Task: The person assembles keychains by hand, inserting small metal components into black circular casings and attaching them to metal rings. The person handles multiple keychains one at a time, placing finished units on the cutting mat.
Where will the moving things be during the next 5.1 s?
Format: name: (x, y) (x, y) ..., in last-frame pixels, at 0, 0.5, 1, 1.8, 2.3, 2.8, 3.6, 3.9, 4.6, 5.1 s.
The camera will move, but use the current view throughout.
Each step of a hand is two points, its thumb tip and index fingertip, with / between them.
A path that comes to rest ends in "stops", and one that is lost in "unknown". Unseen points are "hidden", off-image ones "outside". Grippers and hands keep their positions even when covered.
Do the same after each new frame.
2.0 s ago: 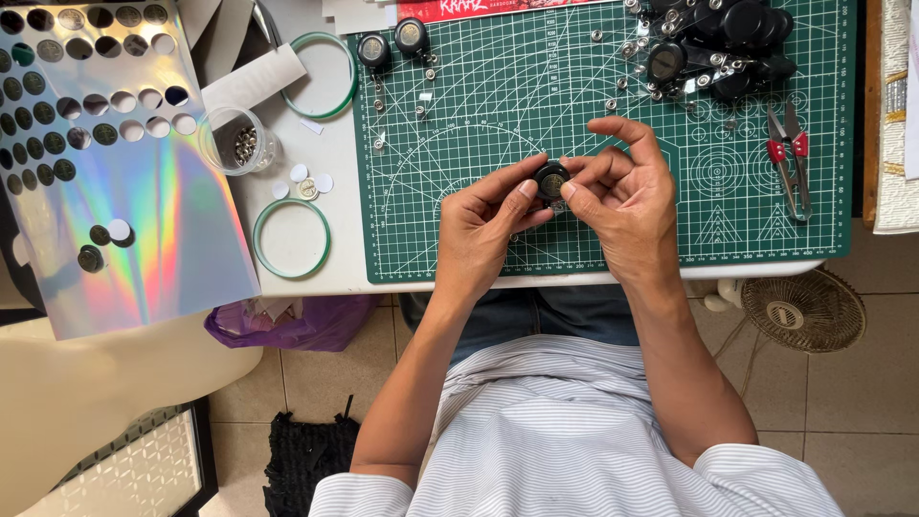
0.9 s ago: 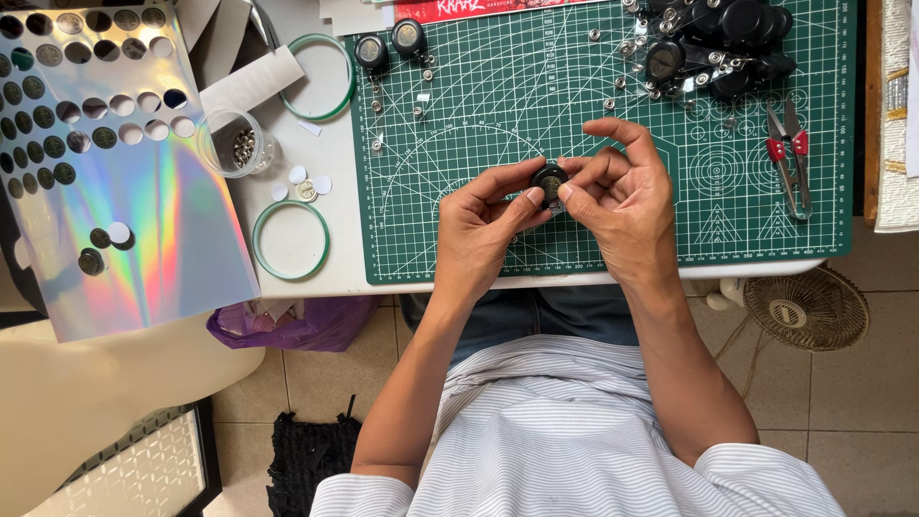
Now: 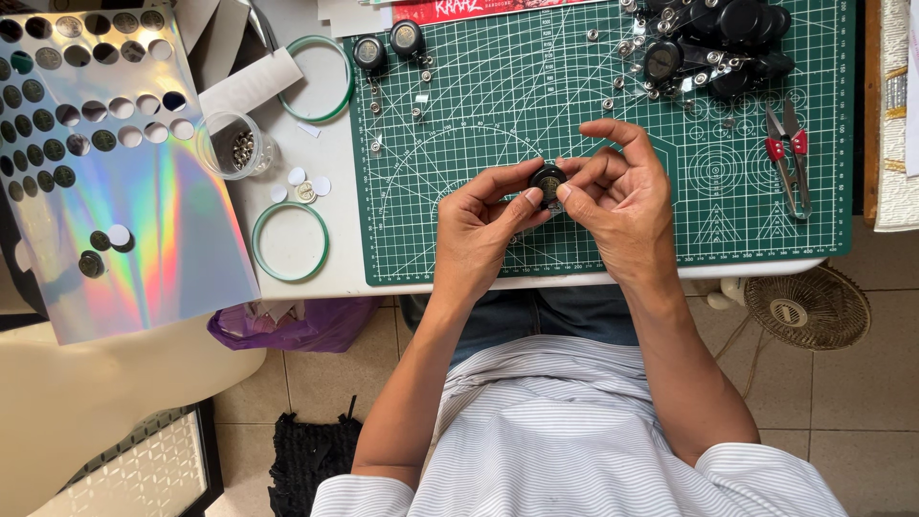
black badge reel with gold emblem: (549, 184) (548, 184) (548, 184) (548, 184) (547, 184) (546, 184) (540, 184) stops
left hand: (536, 195)/(540, 164) (536, 195)/(540, 164) (536, 194)/(540, 163) (535, 193)/(539, 162) (535, 193)/(538, 162) (534, 193)/(538, 162) (529, 191)/(532, 160) (528, 190)/(531, 158) (519, 183)/(521, 151) (520, 182)/(526, 156)
right hand: (557, 189)/(584, 128) (559, 189)/(584, 127) (558, 189)/(583, 129) (557, 189)/(581, 129) (557, 189)/(580, 129) (554, 189)/(579, 130) (551, 190)/(573, 129) (551, 190)/(575, 127) (567, 169)/(564, 143) (553, 178)/(548, 161)

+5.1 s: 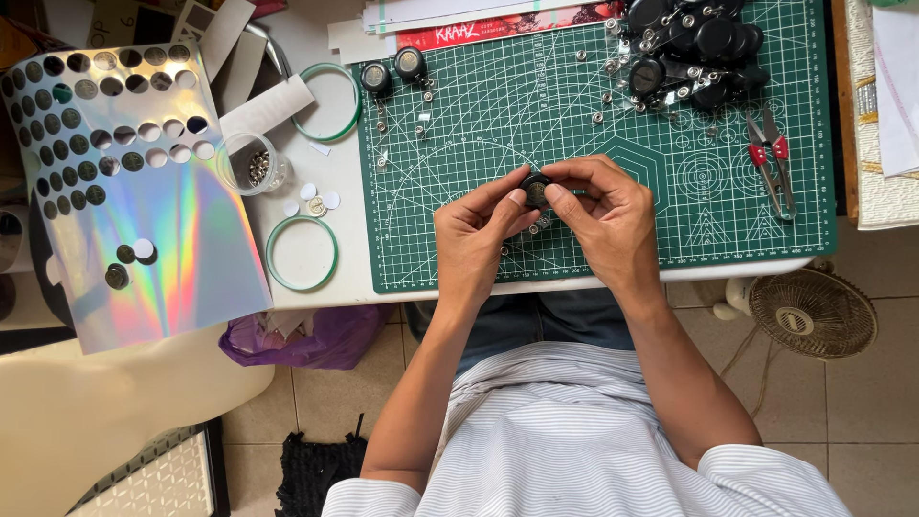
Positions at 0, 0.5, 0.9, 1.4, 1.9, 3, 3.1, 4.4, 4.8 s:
black badge reel with gold emblem: (536, 191) (537, 190) (538, 191) (537, 193) (533, 196) (546, 180) (549, 182) (555, 183) (555, 188)
left hand: (519, 194)/(525, 170) (520, 194)/(525, 170) (520, 194)/(525, 171) (525, 196)/(529, 172) (523, 189)/(527, 180) (538, 191)/(538, 160) (539, 187)/(540, 159) (544, 190)/(547, 169) (540, 187)/(545, 168)
right hand: (551, 190)/(546, 173) (547, 192)/(545, 172) (548, 192)/(546, 173) (547, 187)/(547, 177) (545, 193)/(539, 182) (555, 190)/(555, 167) (558, 189)/(558, 168) (564, 181)/(565, 180) (565, 179)/(561, 175)

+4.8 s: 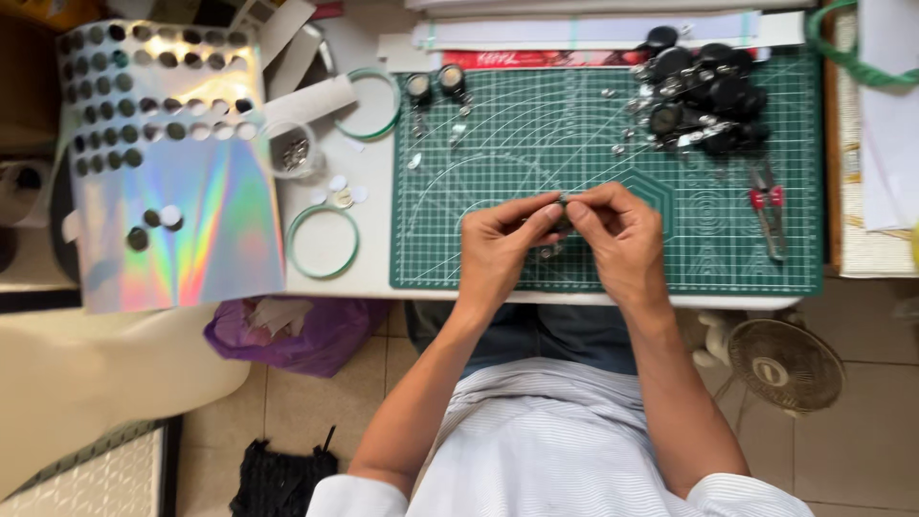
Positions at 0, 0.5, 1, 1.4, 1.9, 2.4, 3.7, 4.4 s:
left hand: (549, 211)/(555, 194) (547, 214)/(555, 185) (547, 212)/(557, 190) (552, 214)/(562, 196) (549, 213)/(557, 200) (538, 208)/(550, 187) (537, 222)/(540, 190) (530, 216)/(539, 196)
right hand: (574, 206)/(570, 202) (578, 206)/(578, 195) (572, 210)/(570, 198) (572, 204)/(571, 200) (569, 210)/(567, 203) (568, 209)/(564, 192) (558, 217)/(554, 196) (561, 216)/(553, 203)

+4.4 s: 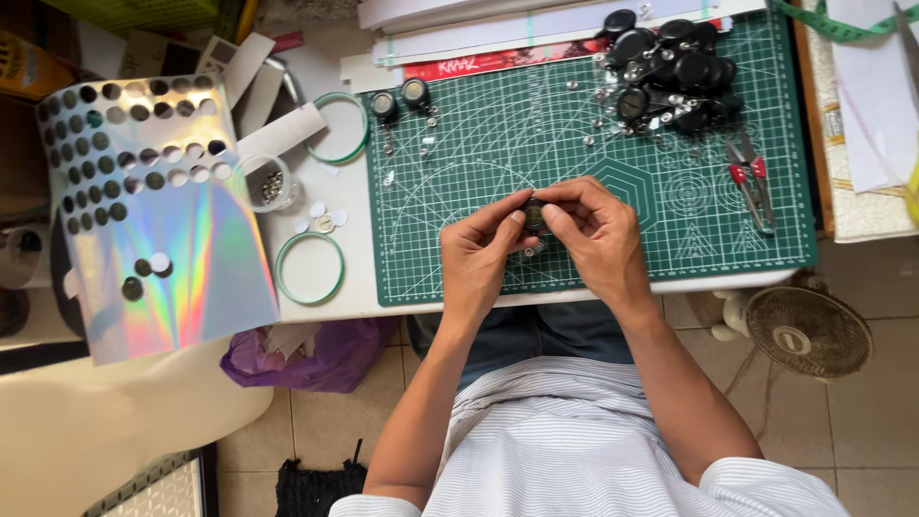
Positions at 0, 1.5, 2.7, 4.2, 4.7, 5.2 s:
black badge reel with gold emblem: (534, 214) (539, 204) (553, 205) (382, 15) outside outside
left hand: (518, 214)/(525, 193) (525, 203)/(532, 183) (544, 213)/(543, 184) (407, 28)/outside outside outside
right hand: (548, 211)/(540, 199) (547, 205)/(543, 189) (563, 201)/(555, 190) (530, 187)/(519, 172) stops

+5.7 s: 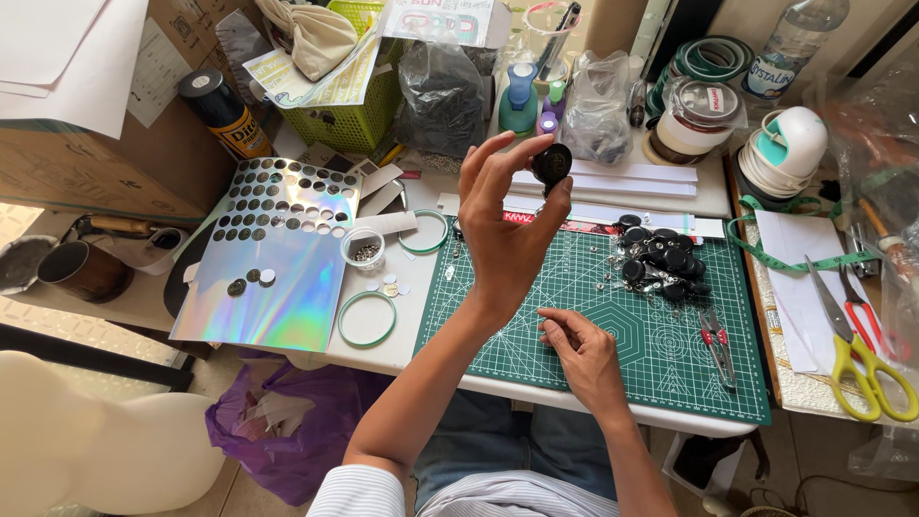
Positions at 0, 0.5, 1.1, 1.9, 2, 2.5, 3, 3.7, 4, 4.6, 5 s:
black badge reel with gold emblem: (551, 164) (557, 165) (563, 169) (565, 178) (564, 178) (560, 179) (559, 179) (541, 178) (548, 191) (525, 181) (527, 183)
left hand: (565, 184)/(548, 142) (570, 187)/(551, 144) (577, 194)/(556, 145) (576, 200)/(560, 150) (575, 198)/(561, 150) (572, 202)/(561, 157) (572, 203)/(555, 159) (558, 190)/(547, 161) (561, 193)/(545, 172) (537, 188)/(517, 168) (537, 191)/(518, 194)

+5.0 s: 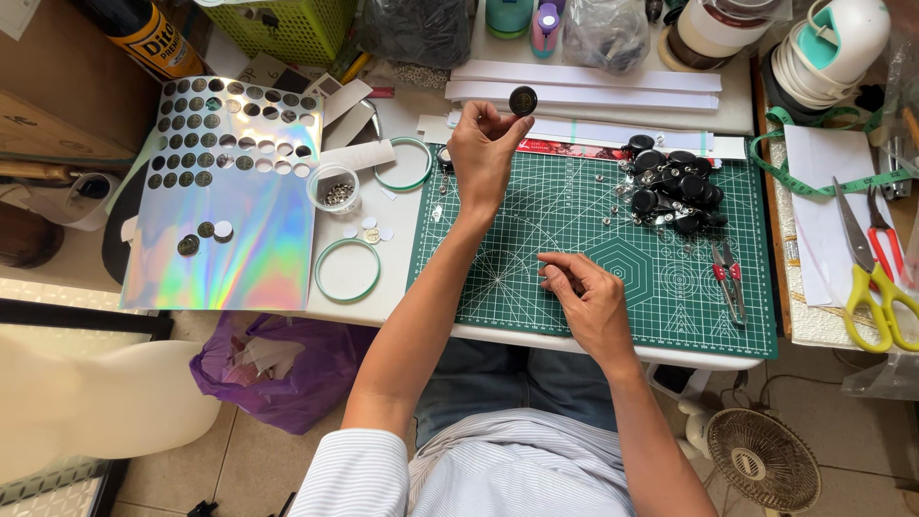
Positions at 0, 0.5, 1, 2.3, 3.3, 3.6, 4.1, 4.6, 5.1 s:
black badge reel with gold emblem: (523, 101) (537, 105) (575, 95) (507, 156) (498, 152) stops
plain black badge reel: (643, 201) (643, 201) (643, 201) (643, 201) (646, 203) (650, 209) (556, 278) (574, 302) (554, 281)
left hand: (532, 109)/(509, 113) (534, 120)/(520, 130) (562, 125)/(535, 139) (500, 260)/(495, 258) (490, 251)/(485, 245) (491, 250)/(485, 243) (550, 288)/(555, 267) (559, 362)/(547, 307) (539, 308)/(538, 264)
right hand: (546, 269)/(539, 257) (545, 269)/(538, 256) (542, 265)/(533, 254) (516, 162)/(522, 144) (652, 219)/(664, 198) (652, 234)/(664, 217) (572, 307)/(572, 275) (576, 343)/(579, 305) (559, 320)/(563, 284)

